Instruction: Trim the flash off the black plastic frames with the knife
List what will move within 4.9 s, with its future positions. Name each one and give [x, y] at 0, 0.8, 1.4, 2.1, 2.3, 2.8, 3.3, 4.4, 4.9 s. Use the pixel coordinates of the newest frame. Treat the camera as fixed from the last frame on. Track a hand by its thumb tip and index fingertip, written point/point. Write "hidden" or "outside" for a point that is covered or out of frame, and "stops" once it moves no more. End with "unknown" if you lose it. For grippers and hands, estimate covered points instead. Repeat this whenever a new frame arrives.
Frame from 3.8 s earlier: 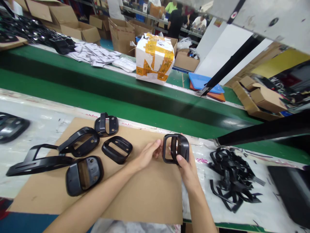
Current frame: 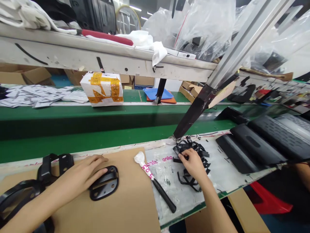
black slotted plastic frame: [104, 183] [113, 164] [118, 153] [121, 155] [120, 155] [123, 158] [126, 158] [135, 153] [137, 151]
black U-shaped plastic strip: [178, 159] [163, 143] [117, 154] [119, 157] [117, 157] [115, 157] [116, 160] [125, 155] [127, 153]
right hand: [179, 153]/[182, 158] [171, 141]/[172, 146] [122, 163]/[116, 164] [123, 167]/[115, 167] [123, 162]/[117, 161] [117, 166]/[128, 144] [123, 164]/[128, 144] [138, 154]/[142, 139] [139, 152]/[145, 139]

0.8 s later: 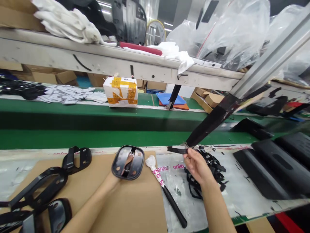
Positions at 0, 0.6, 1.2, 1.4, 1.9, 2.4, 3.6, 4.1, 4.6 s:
black slotted plastic frame: [126, 163] [131, 153] [134, 156] [133, 156] [136, 159] [139, 159] [148, 156] [150, 154] [147, 155]
black U-shaped plastic strip: [177, 150] [131, 155] [132, 158] [131, 157] [128, 157] [129, 160] [139, 156] [140, 155] [137, 156]
right hand: [187, 149]/[186, 154] [135, 164]/[129, 164] [136, 169]/[128, 167] [136, 163]/[131, 162] [130, 166]/[141, 146] [136, 165]/[142, 146] [152, 157]/[155, 143] [153, 156]/[158, 143] [147, 157]/[152, 142]

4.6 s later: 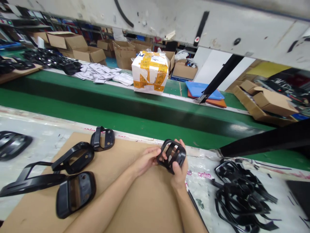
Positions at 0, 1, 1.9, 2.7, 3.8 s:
hammer with white-wrapped head: [189, 192] [189, 192] [189, 192] [188, 189] [170, 198]
black slotted plastic frame: [173, 156] [158, 163] [163, 159] [159, 158] [164, 162]
black U-shaped plastic strip: [162, 154] [147, 161] [150, 160] [153, 150] [158, 156]
left hand: [162, 149]/[164, 156] [157, 146]/[146, 157] [161, 148]/[155, 151] [150, 149]/[156, 143] [150, 153]/[157, 145]
right hand: [175, 160]/[180, 141] [151, 172]/[159, 146] [156, 165]/[168, 145] [181, 169]/[181, 159] [167, 199]/[162, 193]

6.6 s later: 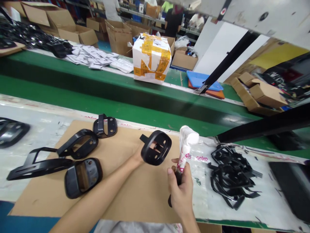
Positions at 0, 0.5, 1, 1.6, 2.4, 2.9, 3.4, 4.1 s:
hammer with white-wrapped head: [181, 164] [174, 186] [174, 186] [171, 185] [178, 186] [193, 170] [186, 164] [184, 163]
black slotted plastic frame: [156, 148] [169, 152] [171, 151] [171, 150] [171, 149] [169, 151] [165, 153] [176, 152]
black U-shaped plastic strip: [144, 139] [162, 146] [164, 146] [165, 145] [164, 144] hidden hidden [163, 145]
left hand: [158, 140]/[162, 144] [157, 146]/[160, 136] stops
right hand: [169, 166]/[171, 162] [171, 177]/[168, 182] [173, 182]/[168, 182] [173, 181]/[169, 184] [174, 179]/[170, 177] [176, 174]/[182, 165] [170, 170]/[172, 163] [173, 165]/[173, 164]

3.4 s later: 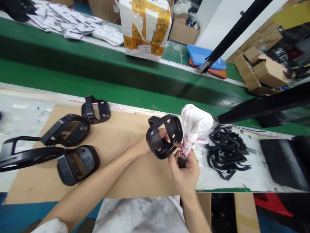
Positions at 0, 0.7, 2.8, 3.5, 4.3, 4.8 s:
hammer with white-wrapped head: [187, 146] [184, 145] [178, 165] hidden [191, 157] [191, 153]
black slotted plastic frame: [165, 137] [176, 135] [170, 133] [170, 133] [168, 133] [166, 142]
black U-shaped plastic strip: hidden [162, 129] [163, 130] [163, 130] [160, 130] [155, 137]
right hand: [170, 152]/[173, 145] [173, 147]/[173, 147] [177, 172]/[175, 163] unknown

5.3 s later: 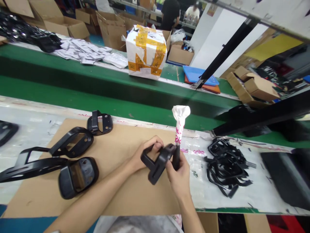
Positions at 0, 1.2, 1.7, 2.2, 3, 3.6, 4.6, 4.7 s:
hammer with white-wrapped head: [178, 142] hidden [177, 145] [184, 148] [178, 148] [189, 172] [196, 177] [197, 177]
black slotted plastic frame: [161, 164] [176, 172] [172, 169] [166, 156] [169, 147] [165, 146] stops
black U-shaped plastic strip: [146, 158] [157, 170] [154, 169] [154, 156] [159, 140] stops
left hand: [162, 144]/[162, 150] [167, 152]/[169, 155] [167, 149]/[167, 155] [162, 143]/[164, 143] [162, 147]/[163, 139] [151, 141]/[156, 129] [153, 140]/[156, 129] [153, 139]/[156, 129]

